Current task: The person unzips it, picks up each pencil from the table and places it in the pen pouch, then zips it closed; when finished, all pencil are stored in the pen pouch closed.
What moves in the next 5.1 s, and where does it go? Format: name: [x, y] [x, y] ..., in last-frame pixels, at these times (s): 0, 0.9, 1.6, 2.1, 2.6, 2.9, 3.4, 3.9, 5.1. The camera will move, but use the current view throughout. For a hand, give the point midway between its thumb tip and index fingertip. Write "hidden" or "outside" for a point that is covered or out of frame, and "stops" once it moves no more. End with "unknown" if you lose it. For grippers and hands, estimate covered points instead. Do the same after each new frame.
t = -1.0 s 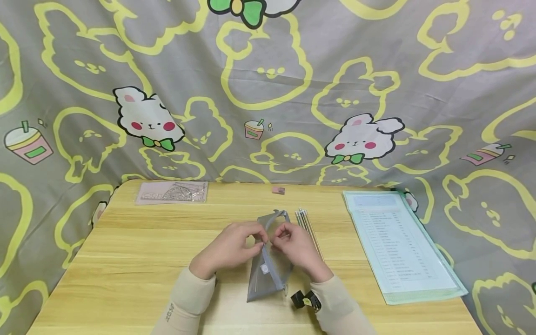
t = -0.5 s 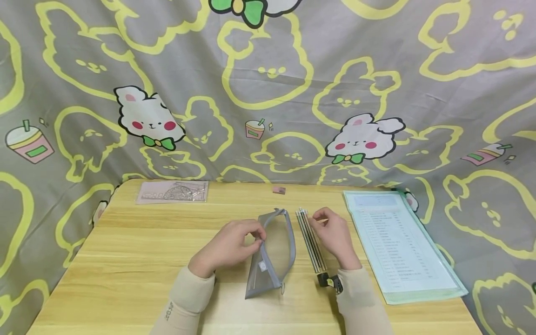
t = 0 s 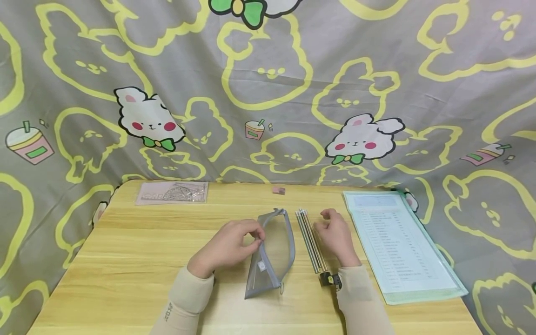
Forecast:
yellow pencil: [316, 240] [316, 240] [317, 241] [317, 240] [302, 245] [292, 254] [279, 256] [275, 259] hidden
right hand: [321, 220] [314, 227] [315, 233] [316, 229] [299, 237] [288, 248] [276, 246] [274, 244] [313, 219]

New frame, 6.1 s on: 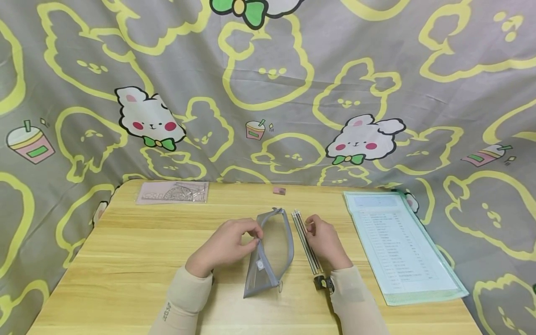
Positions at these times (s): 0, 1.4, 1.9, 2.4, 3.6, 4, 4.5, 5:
pale wooden pencil: [311, 242] [308, 235] [297, 252] [283, 259] hidden hidden hidden hidden
right hand: [308, 230] [308, 229] [294, 244] [276, 244] [278, 234] [304, 221] [306, 223] [302, 231]

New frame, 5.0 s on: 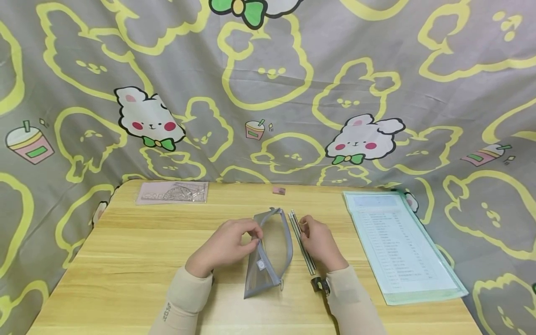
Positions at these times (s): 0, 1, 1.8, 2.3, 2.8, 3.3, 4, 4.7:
black pencil: [305, 242] [309, 245] [282, 251] [274, 252] hidden hidden hidden hidden
right hand: [302, 230] [308, 238] [281, 244] [274, 243] [279, 234] [300, 225] [298, 230] [302, 237]

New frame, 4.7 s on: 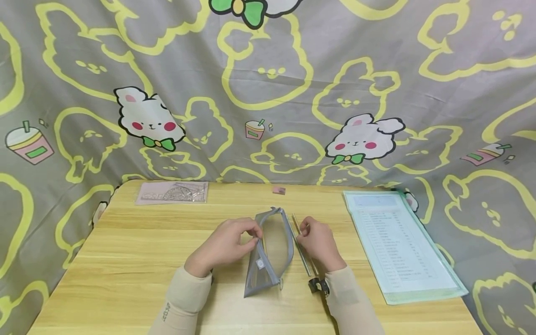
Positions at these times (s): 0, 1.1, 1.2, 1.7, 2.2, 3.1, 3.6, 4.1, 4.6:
olive and yellow pencil: [305, 247] [277, 251] [277, 252] [274, 253] hidden hidden hidden hidden hidden
green pencil: [299, 247] [299, 247] [299, 247] [299, 247] [299, 247] [299, 247] [299, 247] [300, 243] [281, 254]
right hand: [302, 237] [273, 240] [272, 240] [268, 239] [262, 243] [291, 230] [296, 238] [299, 234] [280, 244]

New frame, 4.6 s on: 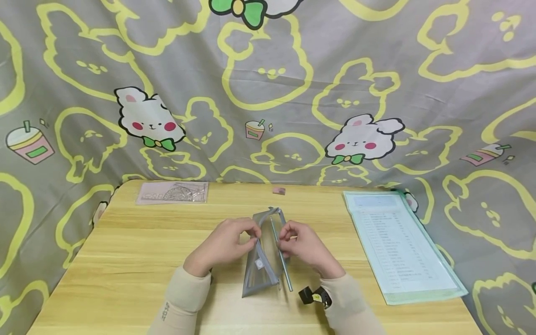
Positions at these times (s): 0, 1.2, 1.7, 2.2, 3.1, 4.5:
gray mesh zipper pen pouch: [265, 254] [265, 258] [267, 258] [269, 254] [265, 259] [287, 228]
left hand: [258, 241] [261, 244] [261, 245] [258, 240] [262, 242] [246, 227]
right hand: [280, 244] [271, 240] [269, 246] [288, 227] [300, 223] [335, 221]

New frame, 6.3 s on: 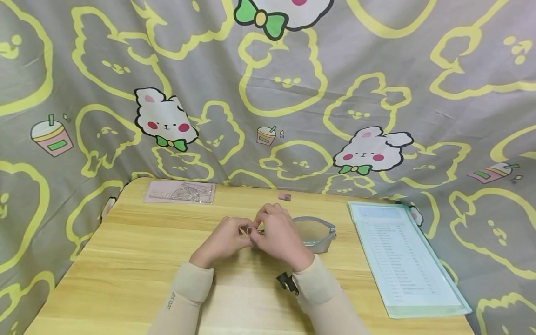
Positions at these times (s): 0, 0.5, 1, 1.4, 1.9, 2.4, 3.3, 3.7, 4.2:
gray mesh zipper pen pouch: [295, 234] [295, 237] [293, 238] [291, 240] [287, 241] [287, 240] [287, 242] [286, 243] [285, 247]
left hand: [255, 239] [256, 239] [259, 239] [259, 239] [251, 235] [247, 233] [247, 233] [248, 232] [247, 228]
right hand: [254, 232] [266, 232] [271, 233] [276, 234] [312, 228] [338, 226] [339, 227] [334, 231] [321, 235]

